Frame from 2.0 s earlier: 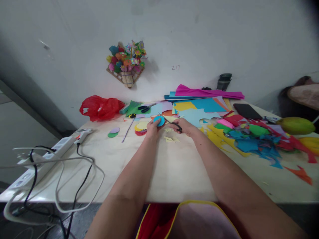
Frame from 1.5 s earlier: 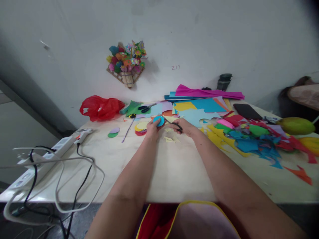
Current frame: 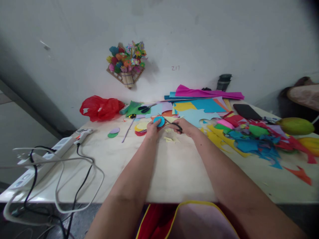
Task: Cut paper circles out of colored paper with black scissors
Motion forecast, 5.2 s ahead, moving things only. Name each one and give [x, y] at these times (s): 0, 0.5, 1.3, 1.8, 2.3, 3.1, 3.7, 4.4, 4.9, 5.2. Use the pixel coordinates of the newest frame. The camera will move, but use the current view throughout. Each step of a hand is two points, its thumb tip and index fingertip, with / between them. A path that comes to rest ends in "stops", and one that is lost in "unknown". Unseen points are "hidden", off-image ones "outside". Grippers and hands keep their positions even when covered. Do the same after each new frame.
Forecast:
black-handled scissors: [173, 123] [173, 124] [174, 123] [174, 123] [175, 124] [173, 132] stops
blue paper circle: [159, 121] [160, 122] [160, 122] [160, 122] [161, 120] [163, 121] [165, 122] [170, 115] [174, 113] [173, 114]
pale yellow paper circle: hidden hidden hidden hidden hidden hidden hidden [170, 123] [152, 123] [145, 123]
right hand: [166, 126]/[174, 128] [166, 126]/[172, 128] [167, 126]/[174, 128] [166, 126]/[174, 127] [171, 129]/[176, 129] [172, 124]/[171, 125] [170, 125]/[169, 122] [170, 118]/[172, 119] [177, 117]/[177, 117] [176, 119]/[176, 118]

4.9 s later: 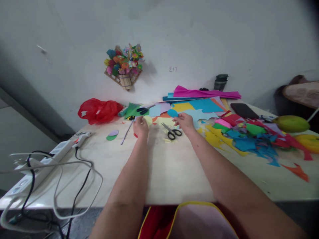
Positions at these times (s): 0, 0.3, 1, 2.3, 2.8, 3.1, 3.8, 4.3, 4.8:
blue paper circle: [172, 114] [172, 115] [161, 121] [160, 118] [160, 118] [159, 119] [163, 119] [167, 124] [168, 122]
pale yellow paper circle: [151, 124] [144, 125] [142, 127] stops
pale yellow paper sheet: [165, 121] [165, 121] [165, 121] [167, 123] [162, 108] [162, 114] [169, 117] [173, 116] [172, 114]
right hand: [175, 118]/[176, 118] [174, 120]/[174, 119] [169, 125]/[167, 121] [173, 127]/[169, 124] [173, 117]/[170, 113] [176, 116]/[176, 116] [167, 117]/[169, 117] [170, 120]/[173, 116] [169, 120]/[172, 119]

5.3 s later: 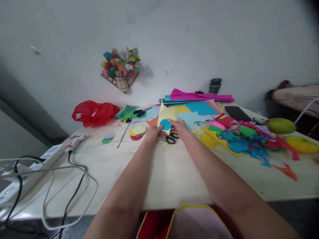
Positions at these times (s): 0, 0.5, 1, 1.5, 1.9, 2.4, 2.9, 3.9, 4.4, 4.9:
left hand: [165, 124]/[165, 128] [165, 123]/[164, 129] [166, 123]/[165, 130] [166, 124]/[165, 129] [166, 124]/[165, 130] [166, 124]/[165, 130] [166, 124]/[165, 130] [159, 118]/[164, 124] [165, 125]/[164, 127] [166, 125]/[165, 126]
right hand: [167, 120]/[168, 121] [165, 121]/[170, 125] [166, 122]/[171, 126] [166, 122]/[171, 126] [165, 122]/[172, 126] [165, 122]/[172, 126] [165, 121]/[172, 126] [164, 121]/[172, 126] [164, 123]/[170, 127] [164, 124]/[170, 128]

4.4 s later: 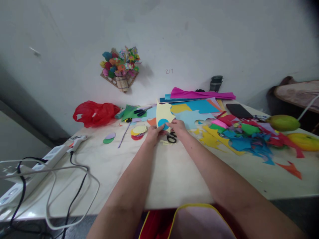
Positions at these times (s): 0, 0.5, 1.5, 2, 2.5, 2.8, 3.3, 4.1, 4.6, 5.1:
black-handled scissors: [170, 136] [170, 136] [169, 135] [174, 125] [176, 125] [176, 126] [175, 126] stops
blue paper circle: [163, 124] [163, 124] [156, 123] [153, 122] [155, 122] [158, 123] [159, 124] [159, 122] [160, 124] [161, 126]
pale yellow paper sheet: [164, 114] [164, 114] [153, 115] [150, 114] [152, 114] [157, 114] [159, 114] [158, 113] [161, 114] [163, 116]
left hand: [166, 124]/[165, 126] [166, 124]/[165, 125] [158, 121]/[156, 123] [155, 120]/[153, 123] [157, 120]/[154, 123] [161, 122]/[158, 123] [162, 122]/[160, 124] [161, 121]/[159, 123] [162, 124]/[161, 125] [163, 126]/[162, 127]
right hand: [164, 122]/[171, 126] [164, 123]/[171, 127] [175, 138]/[170, 135] [175, 131]/[174, 130] [173, 128]/[177, 129] [172, 129]/[176, 130] [170, 128]/[175, 129] [169, 126]/[173, 128] [171, 128]/[175, 129] [170, 129]/[176, 131]

